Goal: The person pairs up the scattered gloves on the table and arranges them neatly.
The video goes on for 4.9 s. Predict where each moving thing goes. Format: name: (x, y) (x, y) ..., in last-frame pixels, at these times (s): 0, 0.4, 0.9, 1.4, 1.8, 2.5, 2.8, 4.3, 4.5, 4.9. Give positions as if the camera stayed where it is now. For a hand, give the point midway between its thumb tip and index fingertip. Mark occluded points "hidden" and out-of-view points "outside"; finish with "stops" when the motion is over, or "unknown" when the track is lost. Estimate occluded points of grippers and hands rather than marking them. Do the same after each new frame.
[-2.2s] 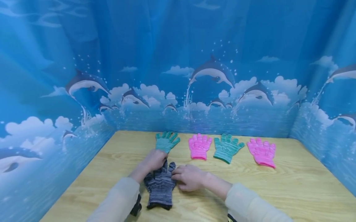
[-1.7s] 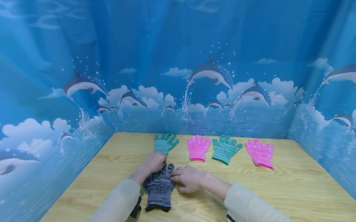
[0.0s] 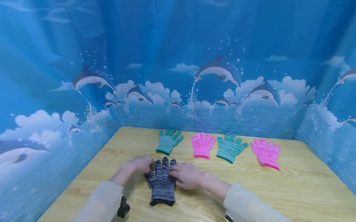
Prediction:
left hand: (151, 172) (150, 171) (144, 171) (149, 178) (151, 175) (166, 177) stops

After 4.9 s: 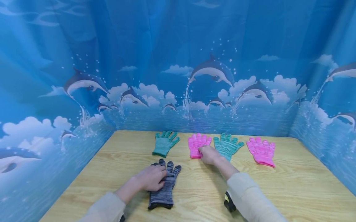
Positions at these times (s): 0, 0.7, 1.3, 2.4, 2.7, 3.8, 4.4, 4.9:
pink knit glove: (198, 145) (197, 147) (197, 148) (199, 143) (202, 141) (215, 151) (234, 156) (225, 172)
right hand: (200, 155) (201, 157) (202, 158) (205, 145) (208, 141) (223, 154) (243, 160) (235, 172)

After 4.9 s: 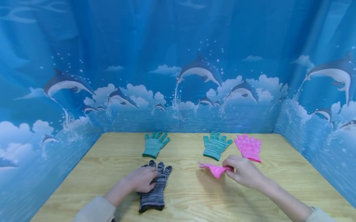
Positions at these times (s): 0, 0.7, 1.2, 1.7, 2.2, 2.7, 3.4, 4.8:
pink knit glove: (215, 170) (213, 181) (209, 181) (208, 183) (208, 184) (209, 185) (209, 186) (213, 186)
left hand: (155, 183) (155, 183) (155, 184) (155, 184) (155, 183) (155, 183) (165, 167) (215, 152)
right hand: (224, 170) (222, 185) (215, 190) (214, 195) (214, 199) (214, 201) (216, 204) (224, 202)

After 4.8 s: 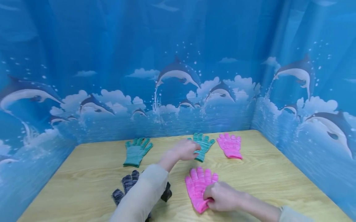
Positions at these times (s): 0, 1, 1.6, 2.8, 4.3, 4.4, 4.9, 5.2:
pink knit glove: (199, 189) (212, 193) (212, 192) (211, 193) (205, 173) (205, 171) (192, 170) (181, 178)
pink knit glove: (230, 146) (230, 146) (230, 146) (231, 149) (190, 122) (186, 122) (172, 126) (169, 128)
left hand: (199, 154) (229, 159) (228, 164) (222, 150) (183, 113) (179, 113) (163, 117) (161, 120)
right hand: (211, 203) (229, 211) (229, 211) (231, 210) (214, 177) (213, 174) (200, 171) (191, 183)

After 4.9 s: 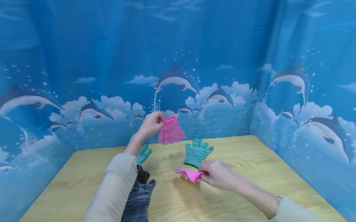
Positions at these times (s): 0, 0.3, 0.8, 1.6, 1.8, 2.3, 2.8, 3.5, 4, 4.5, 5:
pink knit glove: (191, 175) (180, 183) (181, 191) (182, 193) (182, 194) (182, 194) (182, 195) (184, 207) (186, 213) (186, 215) (189, 216)
pink knit glove: (171, 131) (168, 133) (169, 135) (171, 142) (171, 144) (176, 154) (185, 161) (189, 182) (188, 185) (185, 186) (184, 188)
left hand: (163, 122) (160, 125) (162, 127) (164, 133) (166, 136) (169, 148) (178, 158) (181, 180) (179, 195) (181, 206) (180, 215)
right hand: (200, 176) (191, 188) (191, 205) (190, 211) (191, 212) (191, 215) (193, 214) (194, 214) (196, 218) (196, 219) (195, 204)

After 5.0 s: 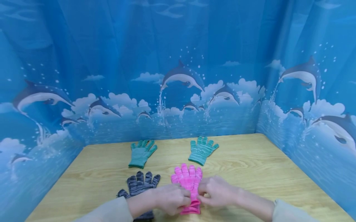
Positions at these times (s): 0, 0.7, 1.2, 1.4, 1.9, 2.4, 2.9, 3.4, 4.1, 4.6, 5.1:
right hand: (198, 200) (193, 210) (194, 209) (193, 207) (192, 210) (193, 190) (197, 172) (197, 171) (196, 172) (191, 168) (189, 170)

